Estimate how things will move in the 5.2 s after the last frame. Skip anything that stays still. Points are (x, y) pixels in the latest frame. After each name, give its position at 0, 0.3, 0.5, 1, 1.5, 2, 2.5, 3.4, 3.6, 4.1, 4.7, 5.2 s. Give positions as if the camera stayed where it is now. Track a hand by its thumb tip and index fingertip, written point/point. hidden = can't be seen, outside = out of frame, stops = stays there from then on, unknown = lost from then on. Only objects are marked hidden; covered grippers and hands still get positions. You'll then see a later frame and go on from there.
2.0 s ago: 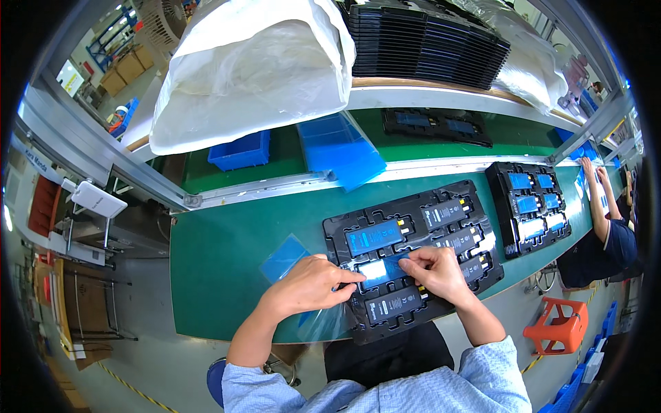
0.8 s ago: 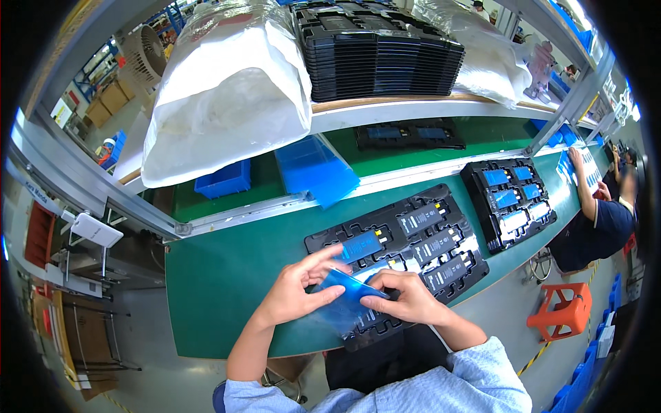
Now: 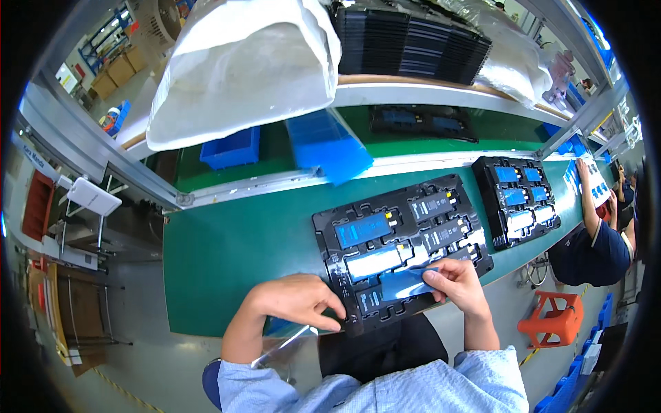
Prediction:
clear backing sheet with blue films: (287, 341) (286, 338) (285, 339) (288, 337) (294, 330) (302, 329) (310, 330) (307, 335) (306, 335) (306, 336) (309, 332) (313, 333)
blue protective film: (407, 282) (385, 296) (386, 296) (384, 297) (383, 297) (381, 298) (382, 296) stops
left hand: (338, 328)/(339, 318) (339, 330)/(350, 313) (337, 328)/(349, 312) (338, 326)/(351, 310) (345, 322)/(365, 309) (350, 311)/(359, 308) (355, 315)/(359, 305) (356, 315)/(354, 300) (355, 315)/(353, 300) (355, 315)/(353, 300) (352, 320)/(362, 301) (349, 319)/(359, 301)
right hand: (426, 275)/(423, 277) (403, 288)/(406, 292) (403, 287)/(406, 291) (401, 288)/(403, 289) (400, 288)/(402, 289) (400, 293)/(405, 289) (400, 290)/(407, 289) (406, 281)/(410, 289) (404, 283)/(404, 287) (403, 284)/(404, 287) (400, 285)/(403, 286) (418, 274)/(431, 273)

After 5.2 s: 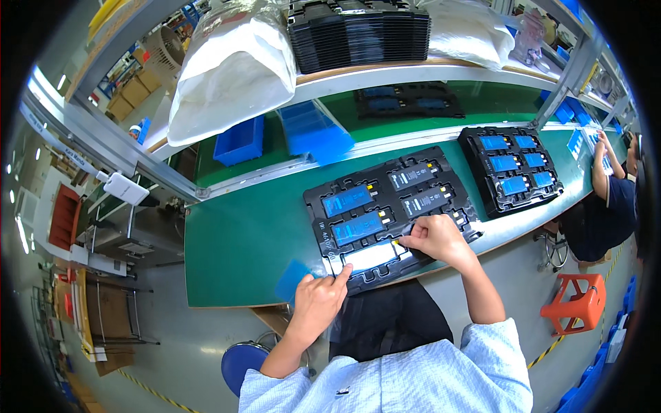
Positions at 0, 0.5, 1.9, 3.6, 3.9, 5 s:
clear backing sheet with blue films: (308, 297) (345, 278) (332, 240) (330, 238) (334, 249) (298, 244)
left hand: (342, 285)/(349, 267) (333, 233)/(328, 216) (359, 212)/(356, 200) (342, 202)/(338, 205) (335, 212)/(329, 196) (327, 224)/(322, 209)
right hand: (405, 241)/(420, 241) (388, 207)/(397, 208) (372, 206)/(372, 197) (344, 188)/(352, 201) (355, 188)/(357, 196) (367, 191)/(373, 201)

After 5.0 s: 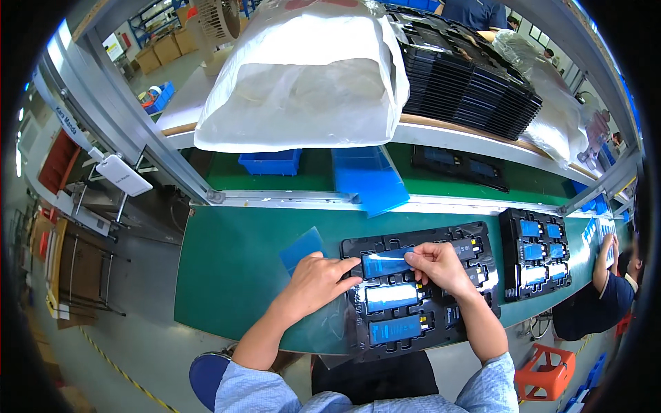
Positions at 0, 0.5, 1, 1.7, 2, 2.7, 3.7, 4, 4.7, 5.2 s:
clear backing sheet with blue films: (320, 294) (320, 295) (320, 296) (326, 297) (326, 297) (338, 303) (425, 235) (430, 241) (394, 314) (398, 310)
blue protective film: (388, 262) (388, 262) (387, 262) (386, 262) (385, 263) (406, 256) stops
blue protective film: hidden hidden hidden hidden hidden hidden (442, 223) (444, 223) (450, 247) (447, 252)
left hand: (359, 281)/(356, 262) (359, 282)/(357, 263) (360, 282)/(356, 262) (357, 283)/(365, 274) (358, 283)/(365, 273) (345, 276)/(358, 257) (430, 225)/(428, 211) (433, 220)/(426, 226) (417, 269)/(413, 261) (419, 268)/(416, 261)
right hand: (408, 255)/(410, 265) (407, 257)/(407, 264) (405, 256)/(407, 264) (403, 259)/(404, 261) (403, 260)/(405, 260) (423, 245)/(424, 249) (458, 232)/(453, 227) (460, 232)/(457, 234) (468, 241)/(467, 252) (464, 247)/(461, 252)

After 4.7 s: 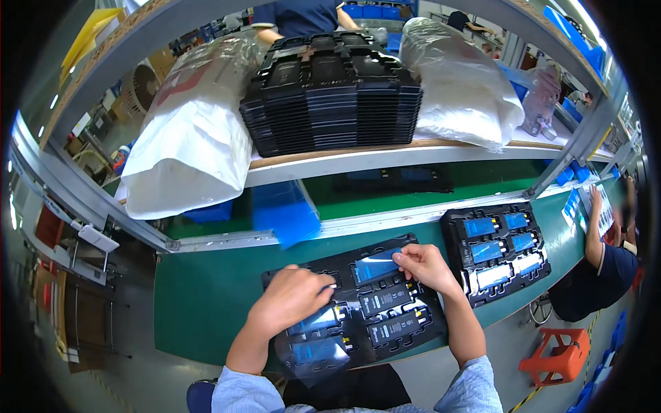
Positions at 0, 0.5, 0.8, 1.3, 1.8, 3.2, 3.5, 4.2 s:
clear backing sheet with blue films: (312, 336) (325, 331) (325, 330) (327, 331) (329, 331) (321, 333) stops
left hand: (330, 293)/(329, 285) (342, 290)/(341, 283) (343, 289)/(341, 282) (346, 289)/(346, 278) (346, 292)/(354, 277) (342, 294)/(343, 276) stops

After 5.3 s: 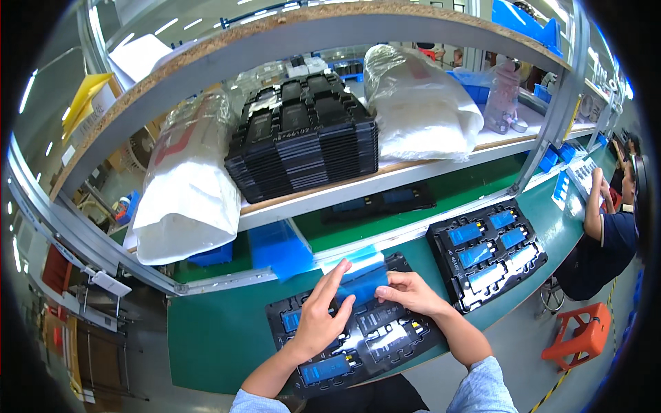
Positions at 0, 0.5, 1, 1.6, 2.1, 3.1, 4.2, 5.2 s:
clear backing sheet with blue films: (367, 305) (357, 305) (357, 308) (347, 379) (346, 381) (346, 381) (376, 367) hidden
blue protective film: (362, 286) (354, 282) (349, 283) (399, 308) (393, 315) (392, 316) (379, 307) (379, 307)
blue protective film: (356, 260) hidden hidden hidden hidden hidden (391, 363) hidden
left hand: (352, 298)/(342, 260) (346, 291)/(326, 260) (344, 289)/(332, 261) (357, 343)/(357, 333) (350, 342)/(350, 330) (351, 340)/(353, 327) (381, 365)/(392, 338) outside/(387, 407)
right hand: (379, 293)/(373, 292) (372, 290)/(374, 284) (375, 284)/(368, 281) (410, 297)/(410, 300) (397, 302)/(400, 305) (396, 304)/(399, 306) (403, 367)/(398, 368) (394, 409)/(390, 407)

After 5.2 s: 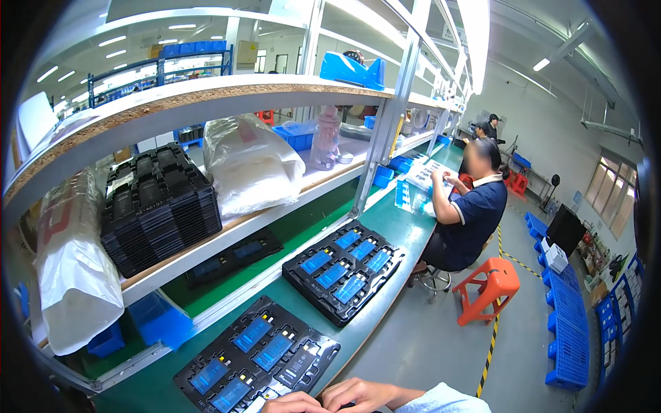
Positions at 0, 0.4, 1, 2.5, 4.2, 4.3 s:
blue protective film: hidden hidden (332, 407) (280, 370) stops
left hand: outside outside (322, 408)/(324, 395) (276, 412)/(261, 396) stops
right hand: outside outside (334, 400)/(328, 395) (292, 357)/(293, 358) (292, 362)/(295, 363) (291, 362)/(294, 363)

